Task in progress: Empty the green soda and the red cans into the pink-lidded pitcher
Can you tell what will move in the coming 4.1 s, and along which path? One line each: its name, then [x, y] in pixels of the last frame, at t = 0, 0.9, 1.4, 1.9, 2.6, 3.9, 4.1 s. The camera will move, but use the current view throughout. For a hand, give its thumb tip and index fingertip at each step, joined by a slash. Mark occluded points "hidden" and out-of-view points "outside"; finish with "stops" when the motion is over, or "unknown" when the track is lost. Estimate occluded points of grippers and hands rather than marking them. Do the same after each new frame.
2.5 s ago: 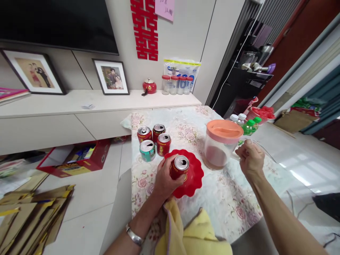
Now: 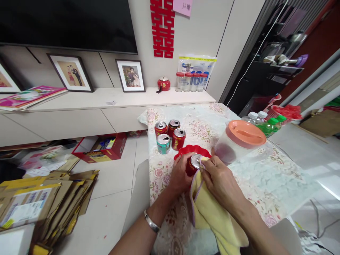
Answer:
red drink can: [193, 164] [192, 165] [194, 165] [195, 167] [199, 177] [202, 182] [204, 184]
yellow cloth: [215, 209] [212, 209] [214, 207] [207, 212] [207, 221] [206, 217] [204, 220]
left hand: [200, 172]/[194, 155] [199, 173]/[194, 156] [198, 174]/[194, 155] [198, 172]/[192, 152] [207, 182]/[197, 162] [200, 188]/[194, 168] [197, 182]/[196, 168]
right hand: [204, 167]/[200, 169] [203, 173]/[195, 172] [205, 158]/[201, 157] [205, 169]/[201, 166] [210, 170]/[198, 166] [216, 179]/[201, 177] [216, 181]/[202, 178]

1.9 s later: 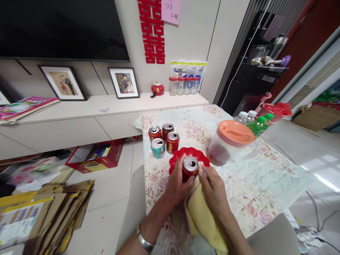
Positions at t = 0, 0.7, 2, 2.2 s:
red drink can: [190, 169] [191, 179] [194, 183] [196, 185]
yellow cloth: [203, 214] [202, 223] [201, 219] [199, 223]
left hand: [193, 174]/[186, 155] [198, 183]/[189, 164] [192, 190]/[187, 170] [188, 184]/[189, 170]
right hand: [198, 170]/[195, 167] [202, 171]/[191, 168] [208, 180]/[195, 179] [208, 182]/[197, 180]

